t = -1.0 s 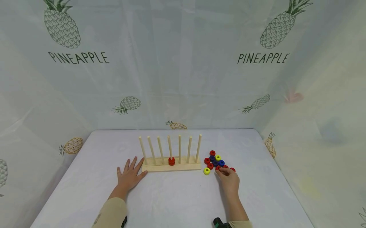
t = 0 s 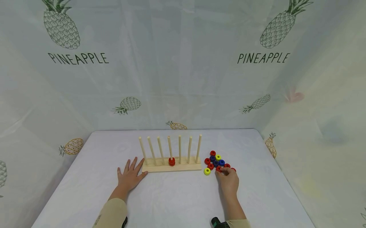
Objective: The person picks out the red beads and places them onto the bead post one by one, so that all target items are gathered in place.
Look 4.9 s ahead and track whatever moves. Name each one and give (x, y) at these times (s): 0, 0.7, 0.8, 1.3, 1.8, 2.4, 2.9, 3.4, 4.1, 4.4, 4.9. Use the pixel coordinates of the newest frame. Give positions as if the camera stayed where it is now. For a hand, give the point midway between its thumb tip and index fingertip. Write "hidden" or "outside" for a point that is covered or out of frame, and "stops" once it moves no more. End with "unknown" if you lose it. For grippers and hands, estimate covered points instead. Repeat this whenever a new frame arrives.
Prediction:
red bead: (218, 169) (219, 169) (219, 169) (218, 169) (216, 169) (212, 168) (209, 166) (205, 162) (199, 155) (196, 151) (192, 148)
right hand: (220, 174) (220, 173) (220, 173) (220, 174) (219, 174) (214, 172) (210, 169) (206, 163) (199, 156) (196, 152) (191, 149)

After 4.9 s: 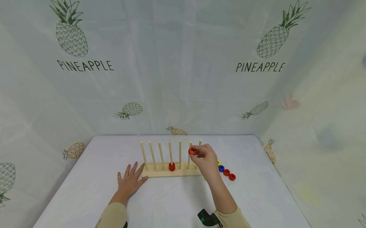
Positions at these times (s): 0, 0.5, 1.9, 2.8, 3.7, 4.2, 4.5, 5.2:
red bead: (192, 151) (187, 150) (172, 142) (169, 141) stops
right hand: (191, 153) (186, 152) (170, 144) (168, 143) stops

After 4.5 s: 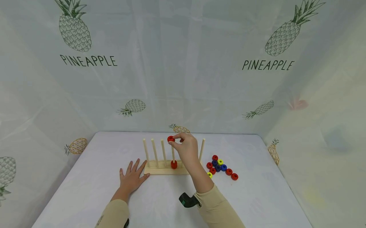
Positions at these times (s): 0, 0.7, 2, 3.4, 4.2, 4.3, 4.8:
red bead: (171, 139) (171, 139) (172, 140) (174, 160) stops
right hand: (170, 142) (170, 143) (171, 144) (179, 148) (192, 163) (195, 164) (206, 166)

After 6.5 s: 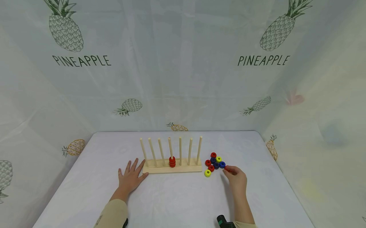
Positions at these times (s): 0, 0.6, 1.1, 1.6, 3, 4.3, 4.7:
red bead: (233, 173) (233, 173) (233, 173) (234, 173) (234, 172) (223, 165) (219, 162)
right hand: (228, 171) (232, 174) (235, 175) (236, 176) (236, 177) (226, 168) (221, 165)

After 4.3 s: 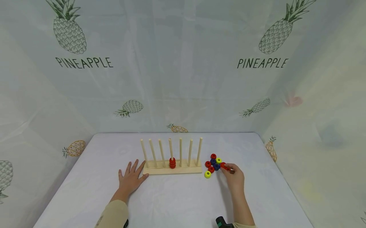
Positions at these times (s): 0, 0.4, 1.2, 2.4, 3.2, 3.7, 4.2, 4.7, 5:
red bead: (223, 165) (219, 163) (206, 159) (190, 151) (181, 144) (176, 142) (171, 139) stops
right hand: (225, 169) (221, 166) (207, 163) (191, 152) (180, 144) (174, 143) (170, 141) stops

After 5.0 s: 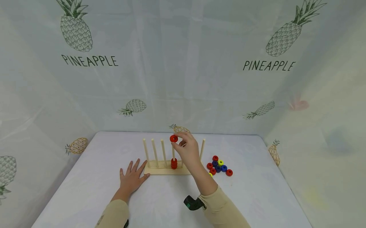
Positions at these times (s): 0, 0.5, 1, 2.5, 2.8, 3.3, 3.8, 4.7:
red bead: (174, 139) (174, 139) (173, 139) (173, 140) (173, 141) (173, 141) (172, 141) (175, 158)
right hand: (173, 140) (173, 141) (172, 141) (172, 143) (171, 143) (171, 143) (171, 143) (179, 145)

